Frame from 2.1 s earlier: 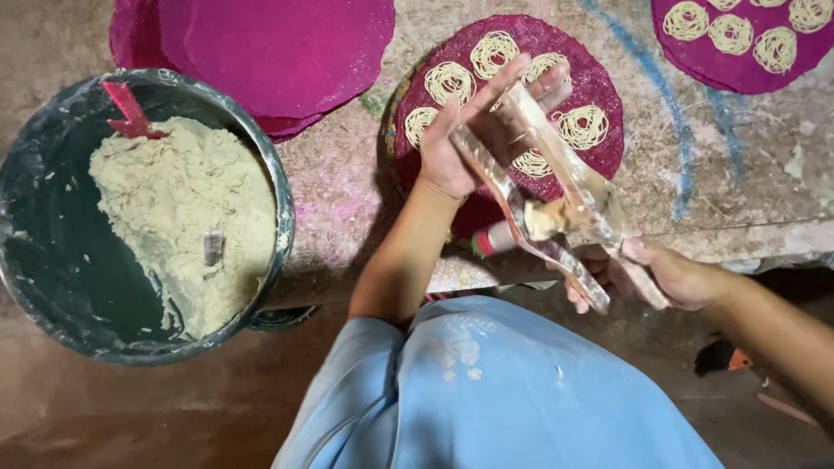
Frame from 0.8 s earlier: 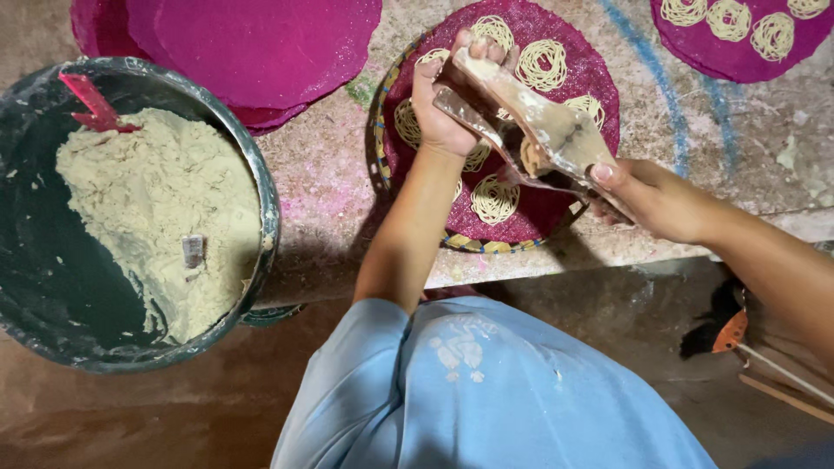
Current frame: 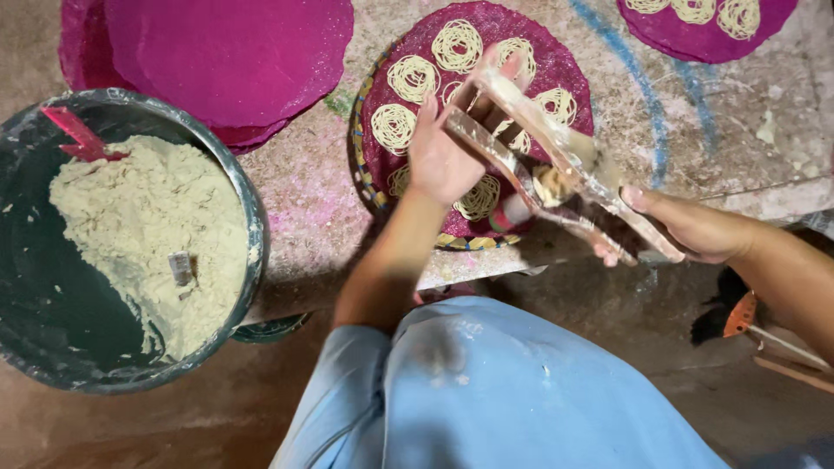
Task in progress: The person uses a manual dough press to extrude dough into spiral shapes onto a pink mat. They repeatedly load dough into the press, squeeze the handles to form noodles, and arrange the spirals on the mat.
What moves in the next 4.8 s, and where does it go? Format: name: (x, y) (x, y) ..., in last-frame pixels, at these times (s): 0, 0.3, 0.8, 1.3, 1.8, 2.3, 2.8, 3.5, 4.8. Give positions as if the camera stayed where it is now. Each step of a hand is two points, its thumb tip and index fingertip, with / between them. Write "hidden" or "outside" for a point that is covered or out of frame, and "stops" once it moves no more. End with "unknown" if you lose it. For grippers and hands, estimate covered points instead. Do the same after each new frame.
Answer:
wooden dough press: (554, 169) (563, 147) (559, 135) (569, 129) (613, 100) (695, 134) (738, 175) (758, 200) (466, 163)
round pink mat: (228, 39) (228, 39) (228, 39) (228, 39) (228, 39) (231, 28) (225, 16) (468, 86) (483, 118)
left hand: (431, 102)/(491, 76) (459, 61)/(482, 75) (458, 54)/(477, 70) (483, 62)/(513, 67) (497, 172)/(495, 159) (309, 65)/(290, 29) (282, 43)/(270, 40) (517, 144)/(528, 117) (336, 107)/(372, 121)
right hand: (633, 187)/(603, 233) (625, 166)/(625, 207) (610, 161)/(615, 198) (632, 156)/(627, 181) (671, 134)/(649, 169) (779, 176)/(683, 195) (775, 238)/(695, 212) (783, 265)/(703, 230) (519, 166)/(530, 187)

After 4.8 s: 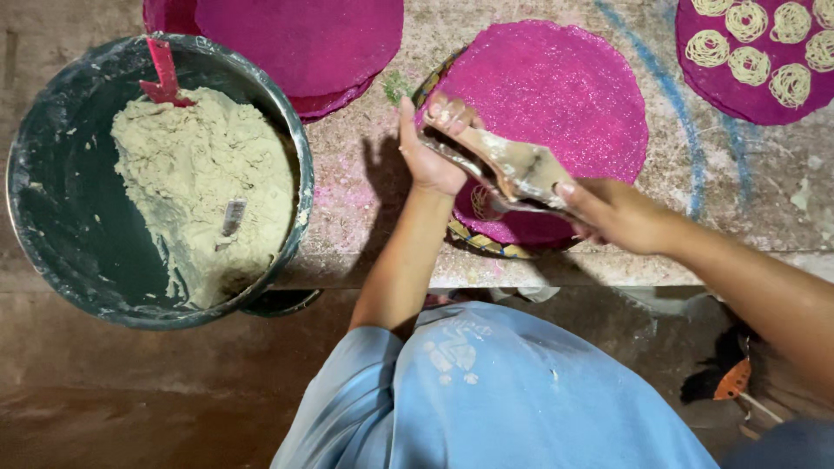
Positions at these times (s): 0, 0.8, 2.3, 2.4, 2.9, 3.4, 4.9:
wooden dough press: (512, 172) (516, 141) (468, 120) (478, 111) (487, 98) (500, 61) (93, 241)
left hand: (400, 96)/(432, 116) (417, 85)/(463, 85) (368, 49)/(380, 76) (381, 47)/(391, 74) (421, 87)/(460, 103) (443, 136)/(428, 89) (141, 251)/(109, 228)
right hand: (564, 184)/(567, 208) (568, 165)/(576, 153) (512, 121)/(520, 136) (526, 113)/(542, 139) (538, 105)/(546, 125) (545, 94)/(546, 111) (252, 173)/(251, 167)

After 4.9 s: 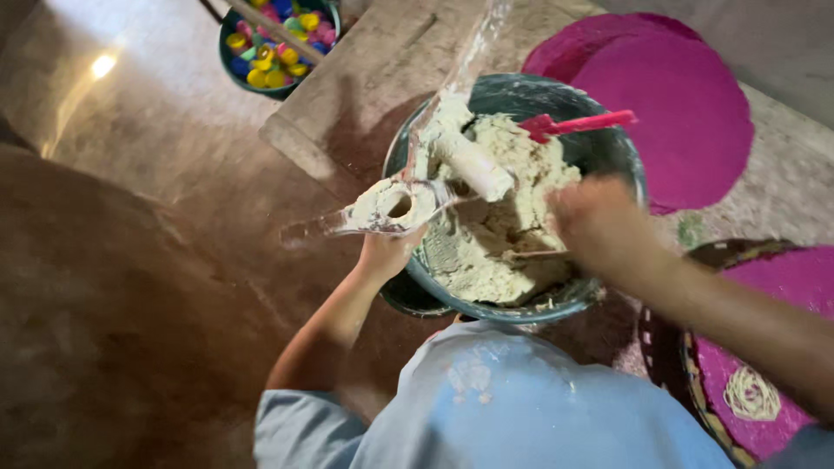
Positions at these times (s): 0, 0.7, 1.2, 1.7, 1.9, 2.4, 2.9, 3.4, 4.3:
wooden dough press: (410, 189) (402, 192) (399, 179) (494, 200) (475, 203) (447, 151) (459, 155) (474, 198) (462, 188)
flat wooden spatula: (537, 253) (494, 222) (538, 297) (532, 201) (515, 231) (527, 224) (547, 206) (514, 226) (521, 217)
left hand: (431, 217)/(426, 187) (420, 204)/(409, 183) (422, 191)/(401, 159) (508, 221)/(511, 176) (480, 223)/(482, 189) (473, 169)/(447, 113) (468, 164)/(444, 121) (474, 233)/(479, 196) (468, 204)/(462, 162)
right hand: (554, 221)/(559, 217) (538, 239)/(512, 218) (556, 304)/(538, 290) (569, 213)/(563, 204) (570, 239)/(561, 227) (556, 250)/(539, 228) (585, 222)/(570, 208) (589, 243)/(574, 226) (581, 234)/(561, 218)

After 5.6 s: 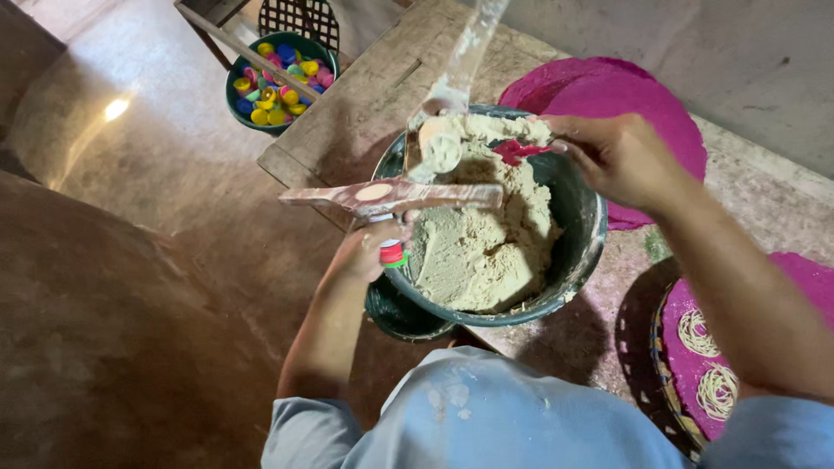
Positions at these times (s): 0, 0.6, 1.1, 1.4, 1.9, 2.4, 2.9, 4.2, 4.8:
wooden dough press: (404, 182) (348, 157) (646, 325) (655, 401) outside outside (757, 426) (782, 383) (780, 363)
round pink mat: (769, 349) (769, 349) (769, 349) (769, 349) (769, 349) (744, 355) (815, 352) stops
woven basket tray: (760, 362) (760, 362) (760, 362) (760, 362) (760, 362) (729, 366) (808, 362) stops
flat wooden spatula: (515, 129) (452, 215) (451, 282) stops
left hand: (403, 227)/(409, 202) (386, 194)/(383, 182) (571, 352)/(593, 305) (653, 413)/(669, 396) (775, 311)/(803, 293) (627, 314)/(630, 284) (749, 241)/(828, 248) (728, 247)/(757, 254) (676, 312)/(678, 294)
right hand: (562, 146)/(547, 131) (493, 247)/(473, 233) (752, 336)/(743, 241) (695, 448)/(725, 399) outside/(820, 459) outside outside outside outside/(780, 425)

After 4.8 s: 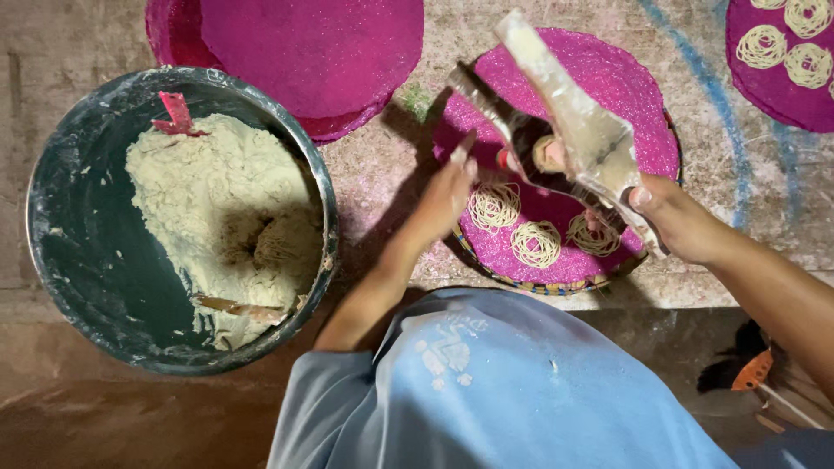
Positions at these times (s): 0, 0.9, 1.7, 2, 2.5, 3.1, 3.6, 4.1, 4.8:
wooden dough press: (569, 146) (521, 120) (532, 86) (530, 84) (550, 120) (554, 51) (561, 38) (567, 23) (563, 127)
left hand: (473, 158)/(471, 132) (388, 35)/(417, 35) outside (445, 82)/(476, 92) (414, 15)/outside outside outside (485, 15)/(495, 18) (464, 36)/(495, 58)
right hand: (629, 195)/(595, 196) (585, 148)/(564, 187) (596, 112)/(583, 142) (596, 108)/(578, 134) (622, 131)/(587, 156) (615, 70)/(611, 106) (623, 63)/(619, 86) (610, 48)/(607, 82) (615, 157)/(605, 178)

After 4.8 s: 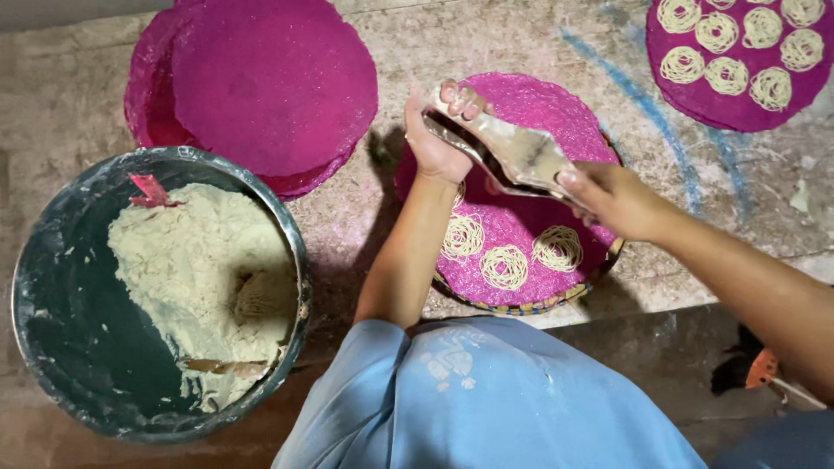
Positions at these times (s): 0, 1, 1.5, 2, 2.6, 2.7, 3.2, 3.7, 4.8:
wooden dough press: (515, 156) (530, 140) (567, 141) (555, 164) (576, 150) (571, 140) (588, 118) (473, 188) (182, 346)
left hand: (412, 88)/(443, 104) (457, 95)/(498, 109) (475, 124)/(487, 114) (449, 92)/(481, 115) (460, 96)/(489, 114) (458, 76)/(488, 97) (512, 117)/(515, 124) (503, 206)/(499, 192) (189, 396)/(189, 376)
right hand: (567, 178)/(565, 197) (586, 160)/(579, 162) (629, 166)/(615, 200) (608, 174)/(603, 185) (626, 159)/(625, 162) (623, 148)/(627, 160) (640, 137)/(639, 161) (572, 241)/(570, 194) (185, 230)/(122, 270)

